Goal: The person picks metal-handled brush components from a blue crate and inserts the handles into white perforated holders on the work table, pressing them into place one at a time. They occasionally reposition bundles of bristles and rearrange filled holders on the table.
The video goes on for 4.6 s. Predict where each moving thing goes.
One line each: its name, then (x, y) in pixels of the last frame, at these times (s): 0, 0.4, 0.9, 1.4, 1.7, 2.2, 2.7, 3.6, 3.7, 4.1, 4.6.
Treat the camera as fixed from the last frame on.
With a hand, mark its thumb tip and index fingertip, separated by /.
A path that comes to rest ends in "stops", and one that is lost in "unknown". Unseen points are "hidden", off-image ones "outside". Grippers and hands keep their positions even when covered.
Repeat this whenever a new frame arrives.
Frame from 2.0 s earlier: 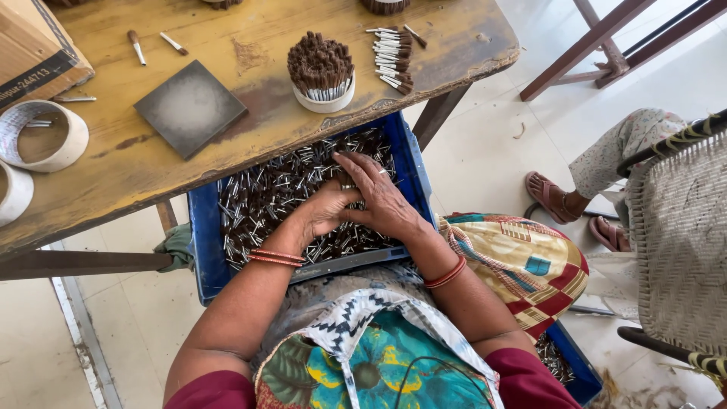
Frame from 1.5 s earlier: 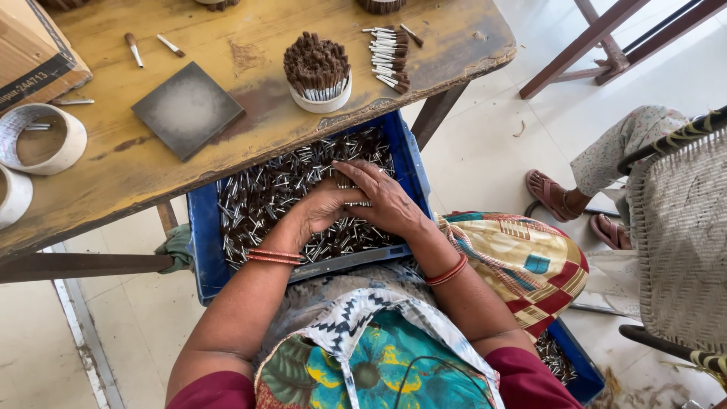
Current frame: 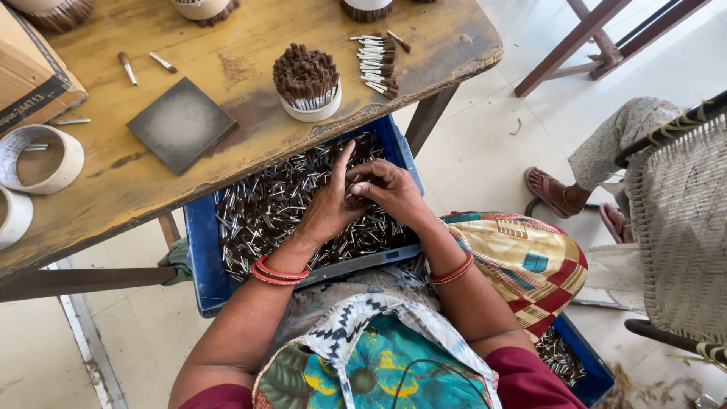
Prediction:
large bundle of small brushes: (359, 189) (363, 190) (342, 183) (336, 179) (328, 171) (334, 175) (351, 185) (332, 171) (331, 170) (322, 167) (340, 175)
left hand: (368, 210)/(350, 144) (363, 215)/(360, 150) (345, 173)/(349, 167) (353, 191)/(353, 173) (348, 182)/(345, 168) (353, 183)/(347, 163) (359, 200)/(350, 147) (352, 184)/(341, 159) (349, 184)/(341, 163) (343, 172)/(342, 162) (348, 190)/(343, 168)
right hand: (355, 184)/(354, 176) (356, 179)/(357, 177) (360, 180)/(359, 168) (339, 211)/(334, 161) (354, 182)/(353, 168) (356, 179)/(351, 160) (352, 181)/(352, 171) (351, 191)/(346, 178) (351, 190)/(347, 178) (351, 187)/(350, 173) (342, 198)/(337, 183)

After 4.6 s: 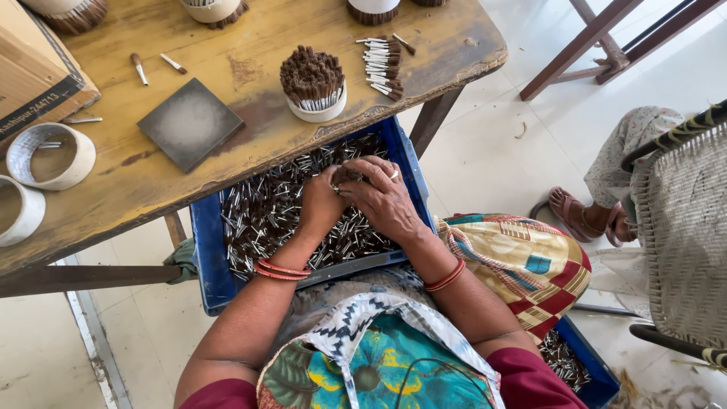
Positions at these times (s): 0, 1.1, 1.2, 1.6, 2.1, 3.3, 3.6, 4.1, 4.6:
large bundle of small brushes: (345, 177) (342, 192) (341, 189) (335, 181) (348, 192) (268, 90) (259, 85) (253, 92) (260, 93)
left hand: (353, 192)/(348, 170) (365, 205)/(364, 182) (363, 204)/(365, 185) (350, 189)/(340, 167) (362, 204)/(334, 139) (280, 80)/(279, 79) (273, 78)/(276, 76) (269, 86)/(277, 83) (278, 88)/(281, 86)
right hand: (348, 199)/(343, 184) (345, 221)/(331, 176) (346, 219)/(332, 171) (358, 193)/(349, 159) (348, 212)/(342, 180) (311, 103)/(297, 89) (312, 100)/(301, 84) (326, 77)/(311, 71) (309, 98)/(297, 87)

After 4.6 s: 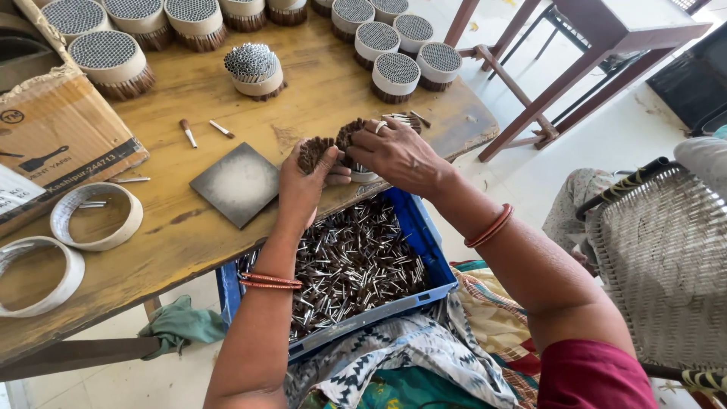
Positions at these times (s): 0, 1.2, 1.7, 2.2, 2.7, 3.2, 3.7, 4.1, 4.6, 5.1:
white ring holder packed with brushes: (359, 152) (359, 152) (359, 152) (359, 152) (359, 152) (359, 152) (359, 152) (359, 152) (359, 152) (369, 134)
large bundle of small brushes: (315, 153) (343, 169) (305, 151) (311, 154) (317, 157) (319, 157) (319, 178) (334, 179) hidden hidden
left hand: (333, 150)/(331, 148) (368, 181)/(339, 115) (324, 144)/(325, 146) (329, 146)/(328, 152) (338, 151)/(339, 149) (338, 154)/(345, 151) (342, 179)/(345, 166) (358, 176)/(334, 134) (382, 181)/(341, 105) (373, 173)/(352, 100)
right hand: (364, 159)/(355, 149) (347, 183)/(342, 155) (375, 155)/(375, 138) (365, 174)/(362, 157) (371, 145)/(362, 125) (349, 179)/(349, 165) (328, 202)/(312, 155) (336, 192)/(330, 172) (378, 155)/(374, 150) (375, 159)/(363, 149)

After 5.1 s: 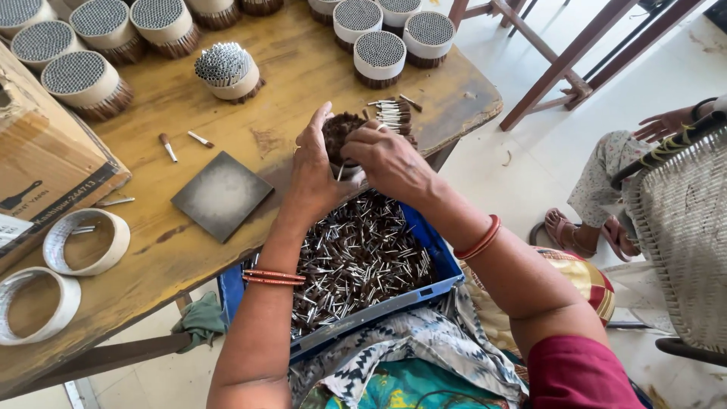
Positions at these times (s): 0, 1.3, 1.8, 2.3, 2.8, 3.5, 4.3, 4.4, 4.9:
small batch of aligned brushes: (394, 117) (393, 130) (395, 128) (331, 157) (337, 163) hidden hidden hidden hidden
left hand: (360, 179)/(324, 104) (360, 158)/(295, 104) (343, 146)/(296, 111) (347, 164)/(336, 141) (337, 159)/(333, 150) (365, 170)/(306, 102) (366, 177)/(314, 103) (364, 177)/(308, 106) (356, 177)/(300, 106)
right hand: (358, 165)/(343, 156) (397, 161)/(389, 108) (406, 132)/(405, 120) (354, 161)/(348, 144) (339, 166)/(332, 138) (367, 161)/(354, 155) (357, 167)/(340, 167) (346, 162)/(327, 150) (327, 178)/(320, 115)

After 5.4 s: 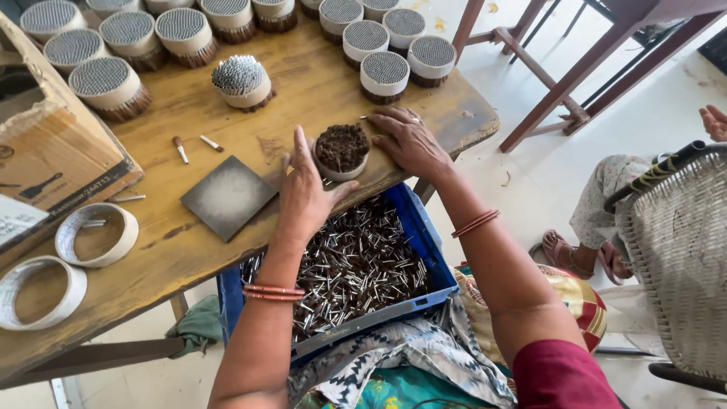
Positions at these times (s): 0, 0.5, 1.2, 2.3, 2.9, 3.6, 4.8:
white ring holder packed with brushes: (341, 152) (341, 152) (355, 153) (345, 236) (352, 234) (350, 236) (341, 230)
left hand: (357, 186)/(291, 126) (357, 200)/(339, 171) (381, 145)/(368, 144) (339, 209)/(351, 210) (341, 207)/(353, 208) (343, 208)/(357, 210) (327, 207)/(342, 205)
right hand: (374, 140)/(371, 113) (385, 220)/(380, 199) (393, 233)/(385, 218) (377, 230)/(375, 221) (382, 228)/(378, 212) (383, 237)/(379, 233) (368, 252)/(366, 235)

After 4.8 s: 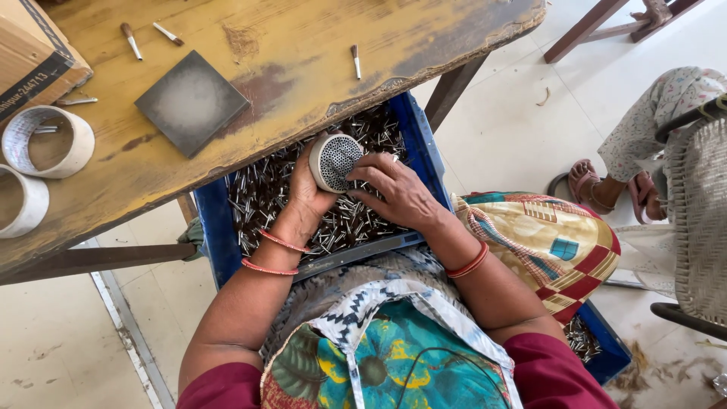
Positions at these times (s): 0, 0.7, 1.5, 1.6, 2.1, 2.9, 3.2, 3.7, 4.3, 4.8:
white ring holder packed with brushes: (336, 162) (351, 175) (342, 63) stops
single small brush: (356, 61) (372, 70) hidden hidden hidden hidden hidden hidden hidden hidden
handful of small brushes: hidden hidden hidden hidden hidden (366, 186) (363, 191) (374, 184) (358, 172) (370, 177)
left hand: (316, 135)/(335, 133) (335, 146)/(354, 148) (371, 15)/outside (381, 44)/outside (345, 191)/(321, 173) (364, 205)/(356, 184) (382, 201)/(382, 191) (388, 195)/(381, 179) (380, 178)/(377, 169) (381, 177)/(384, 182)
right hand: (354, 195)/(353, 175) (362, 94)/(365, 49) (376, 205)/(366, 188) (379, 205)/(368, 188) (383, 185)/(380, 165) (372, 194)/(373, 155) (378, 182)/(377, 167) (376, 196)/(376, 162) (378, 190)/(374, 174) (387, 185)/(385, 173)

